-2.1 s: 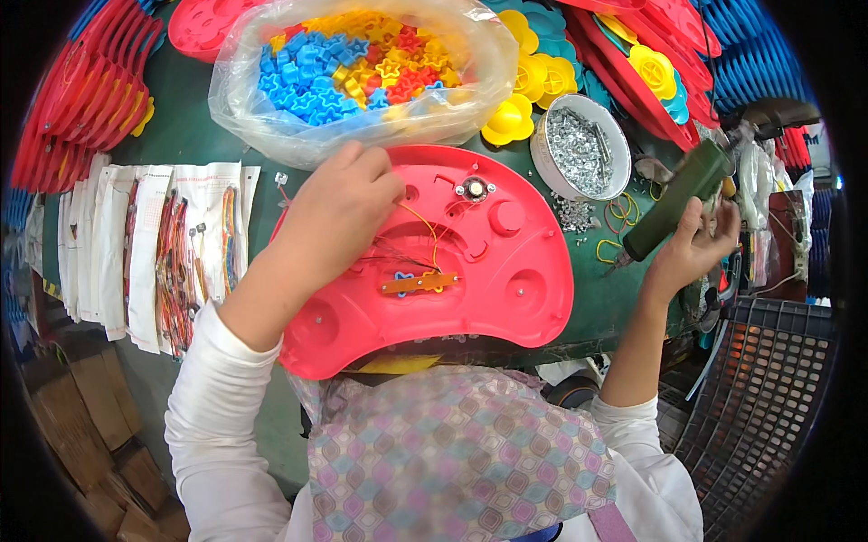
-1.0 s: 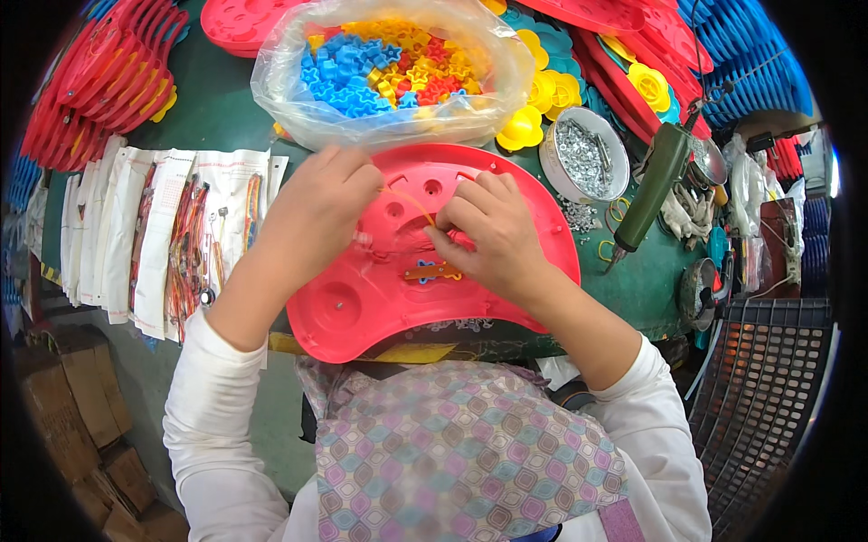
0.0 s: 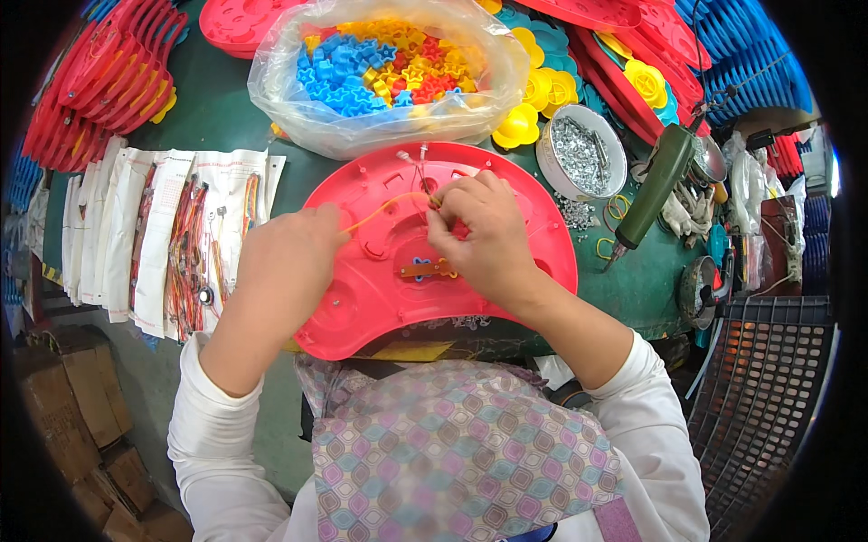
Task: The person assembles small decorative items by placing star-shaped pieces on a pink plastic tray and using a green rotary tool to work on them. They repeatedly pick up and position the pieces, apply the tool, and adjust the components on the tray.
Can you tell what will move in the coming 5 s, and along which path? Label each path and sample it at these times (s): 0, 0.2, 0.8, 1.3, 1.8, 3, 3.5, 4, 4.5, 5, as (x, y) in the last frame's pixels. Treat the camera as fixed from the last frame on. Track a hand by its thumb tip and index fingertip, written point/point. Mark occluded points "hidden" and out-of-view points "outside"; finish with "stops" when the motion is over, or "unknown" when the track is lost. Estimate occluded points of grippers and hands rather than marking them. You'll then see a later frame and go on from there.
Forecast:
pink plastic tray: (429, 244) (429, 244) (429, 244) (429, 244) (429, 244) (429, 244) (429, 244) (401, 233) hidden (93, 37)
left hand: (349, 245)/(324, 243) (367, 266)/(341, 260) (429, 217)/(443, 228) (394, 215)/(392, 203) (386, 236)/(375, 205) (419, 219)/(422, 190) (404, 230)/(415, 189) (270, 269)/(267, 242) unknown
right hand: (428, 220)/(445, 223) (429, 227)/(446, 228) (450, 207)/(430, 184) (411, 219)/(398, 199) (406, 214)/(408, 205) (453, 189)/(456, 190) (468, 207)/(475, 200) (481, 229)/(481, 207) (484, 243)/(457, 224) (521, 163)/(519, 138)

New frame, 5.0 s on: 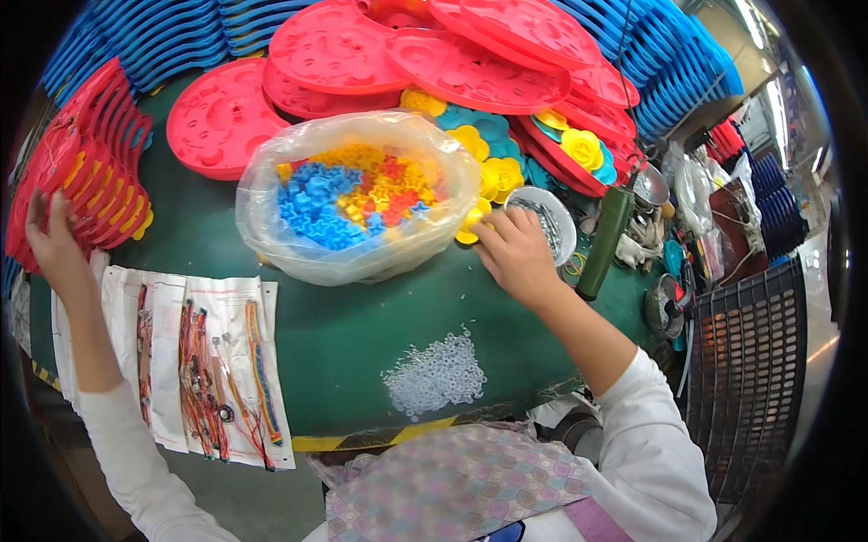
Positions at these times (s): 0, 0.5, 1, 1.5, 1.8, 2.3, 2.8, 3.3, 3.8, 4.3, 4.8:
pink plastic tray: (61, 146) (70, 119) stops
yellow plastic flower: (473, 222) (464, 279) (318, 395) (362, 401) (362, 401) (362, 401) (362, 401) hidden hidden hidden hidden
teal plastic flower: hidden hidden hidden hidden hidden (545, 298) (546, 346) (546, 346) hidden hidden hidden
pink plastic tray: (515, 27) (515, 27) (515, 27) (515, 27) (515, 27) (515, 25) (485, 76) (414, 368) (425, 334) (431, 328) (431, 325)
left hand: (57, 191)/(52, 185) (447, 308)/(457, 251) (304, 406)/(314, 365) (640, 414)/(677, 407) (581, 289)/(642, 286) (503, 23)/(499, 53) outside/(379, 5) (361, 206)/(392, 213) (308, 399)/(286, 368) (308, 391)/(289, 373) (315, 385)/(292, 364)
right hand: (480, 250)/(476, 229) (468, 285)/(463, 263) (454, 165)/(478, 148) (476, 147)/(466, 124) (476, 144)/(473, 136) (517, 312)/(501, 276) (503, 314)/(498, 286) (521, 293)/(491, 270) (507, 334)/(510, 298) (511, 325)/(515, 293) (514, 328)/(515, 292)

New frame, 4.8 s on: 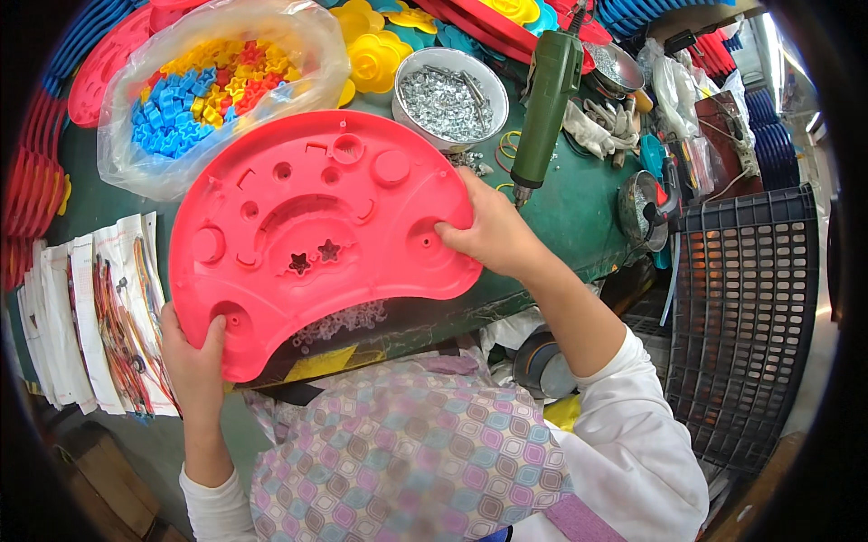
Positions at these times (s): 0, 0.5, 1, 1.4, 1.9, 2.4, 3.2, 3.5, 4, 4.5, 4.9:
pink plastic tray: (315, 230) (302, 224) (308, 223) (303, 233) (283, 248) stops
blue star piece: hidden hidden hidden hidden hidden hidden hidden hidden (162, 146) (299, 257) (279, 269)
left hand: (212, 318)/(190, 297) (219, 306)/(192, 287) (230, 312)/(198, 294) (229, 307)/(181, 280) (273, 322)/(254, 284) (184, 132)/(196, 115) (205, 230)/(196, 219) (180, 178)/(174, 164) (171, 132)/(174, 111) (270, 237)/(269, 214) (290, 282)/(283, 266)
right hand: (436, 229)/(438, 184) (439, 220)/(441, 168) (445, 216)/(445, 162) (439, 218)/(444, 139) (347, 159)/(347, 105) (229, 113)/(226, 108) (321, 265)/(310, 256) (324, 272)/(313, 260) (317, 279)/(306, 264) (339, 281)/(331, 261) (341, 283)/(336, 262)

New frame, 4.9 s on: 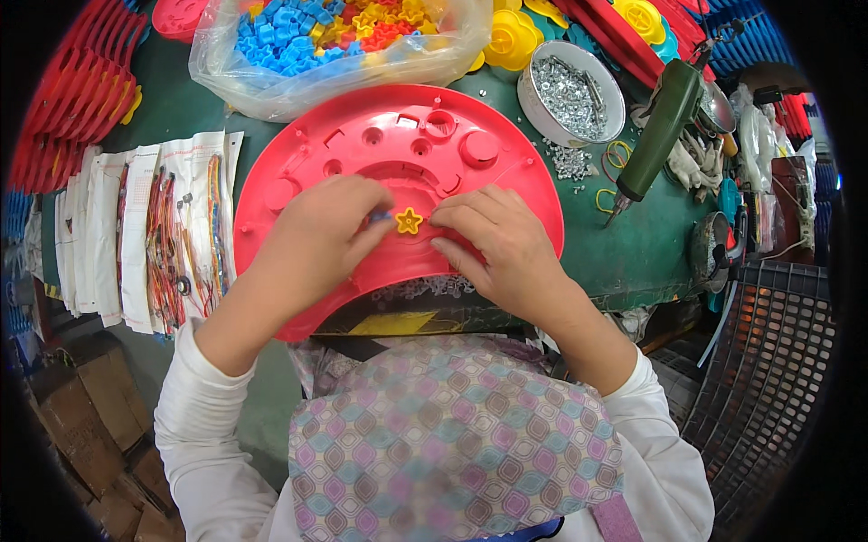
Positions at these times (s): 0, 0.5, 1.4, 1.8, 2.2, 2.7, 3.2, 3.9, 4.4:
green electric screwdriver: (660, 130) (660, 130) (660, 130) (660, 130) (660, 130) (660, 130) (661, 127) (621, 210) (489, 297)
left hand: (384, 233)/(382, 214) (368, 221)/(366, 208) (364, 307)/(356, 298) (376, 302)/(368, 300) (368, 262)/(363, 245) (365, 237)/(368, 226) (356, 224)/(357, 214) (357, 214)/(353, 206) (352, 240)/(354, 223)
right hand: (438, 245)/(440, 223) (439, 252)/(441, 227) (409, 329)/(409, 320) (419, 226)/(414, 212) (413, 216)/(411, 206) (405, 215)/(409, 198) (655, 130)/(681, 122) (727, 219)/(524, 129) (483, 384)/(384, 233)

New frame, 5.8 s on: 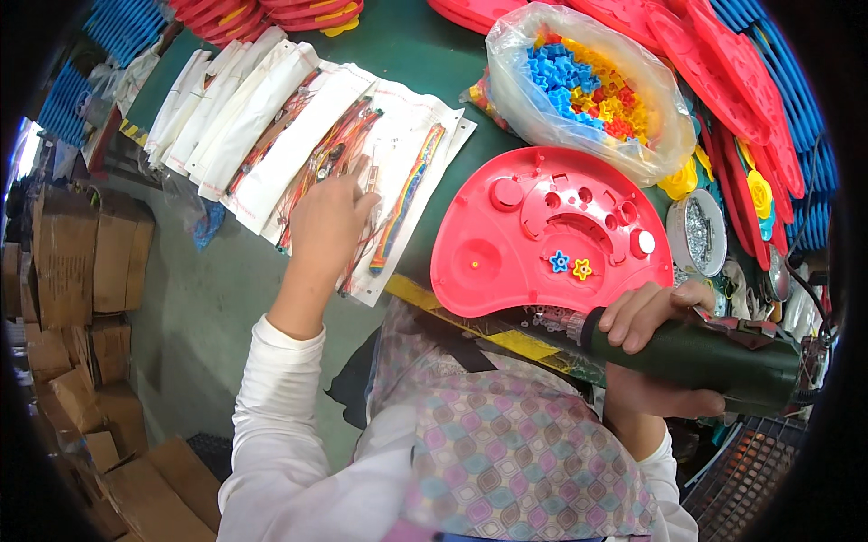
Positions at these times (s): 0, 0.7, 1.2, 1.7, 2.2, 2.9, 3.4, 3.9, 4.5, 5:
green electric screwdriver: (698, 355) (703, 357) (703, 361) (712, 361) (748, 354) (727, 311) (711, 289) (696, 384) (716, 379) (733, 342)
brown circuit board with wires: (370, 183) (370, 183) (373, 175) (312, 146) (564, 246) (561, 266) (560, 266) (574, 268) (574, 268) (587, 272)
left hand: (372, 199)/(357, 201) (360, 184)/(351, 188) (382, 191)/(357, 203) (290, 140)/(303, 141) (535, 259)/(540, 240) (544, 270)/(552, 257) (548, 269)/(553, 260) (554, 267)/(564, 246) (558, 332)/(565, 320) (581, 286)/(583, 275)
right hand: (714, 440)/(680, 285) (723, 435)/(687, 282) (721, 443)/(688, 291) (734, 433)/(703, 285) (765, 426)/(757, 280) (720, 352)/(662, 222) (718, 352)/(650, 212) (687, 441)/(659, 315) (720, 455)/(713, 311) (736, 408)/(703, 255)

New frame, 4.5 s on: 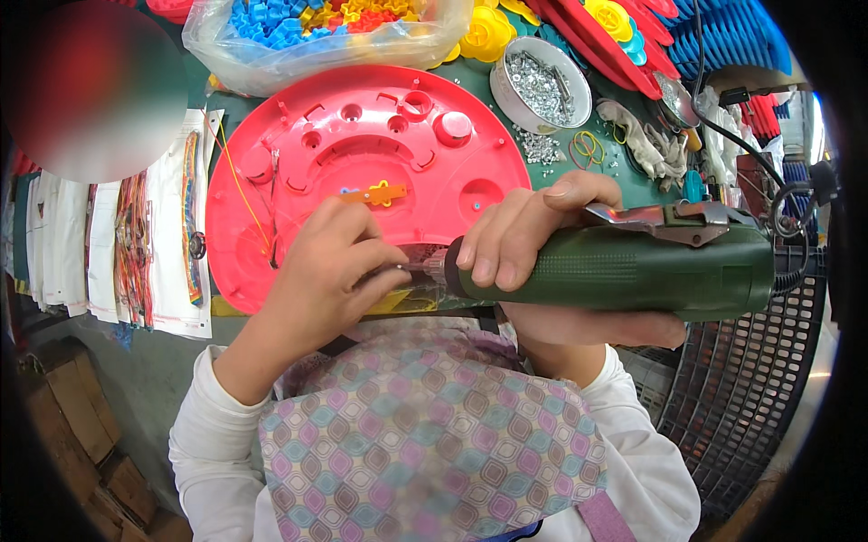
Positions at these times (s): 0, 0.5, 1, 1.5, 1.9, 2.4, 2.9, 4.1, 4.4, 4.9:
green electric screwdriver: (617, 268) (618, 206) (576, 165) (508, 247) (570, 223) (489, 125) (462, 135) (500, 142) (509, 142) (551, 147)
brown circuit board with wires: (373, 196) (395, 193) (399, 190) (366, 197) (366, 197) (366, 197) hidden (366, 197) (376, 197) (375, 200)
left hand: (393, 275)/(389, 260) (399, 210)/(393, 197) (389, 205)/(388, 190) (335, 251)/(330, 238) (342, 261)/(340, 241) (335, 213)/(328, 198) (327, 220)/(322, 198) (404, 99)/(406, 83) (419, 117)/(417, 104) (412, 117)/(416, 97)
right hand: (680, 361)/(556, 169) (676, 303)/(512, 97) (637, 249)/(465, 92) (545, 303)/(377, 171) (658, 327)/(442, 111) (566, 240)/(354, 72) (458, 233)/(332, 96) (535, 102)/(435, 123) (535, 114)/(428, 141) (596, 126)/(476, 124)

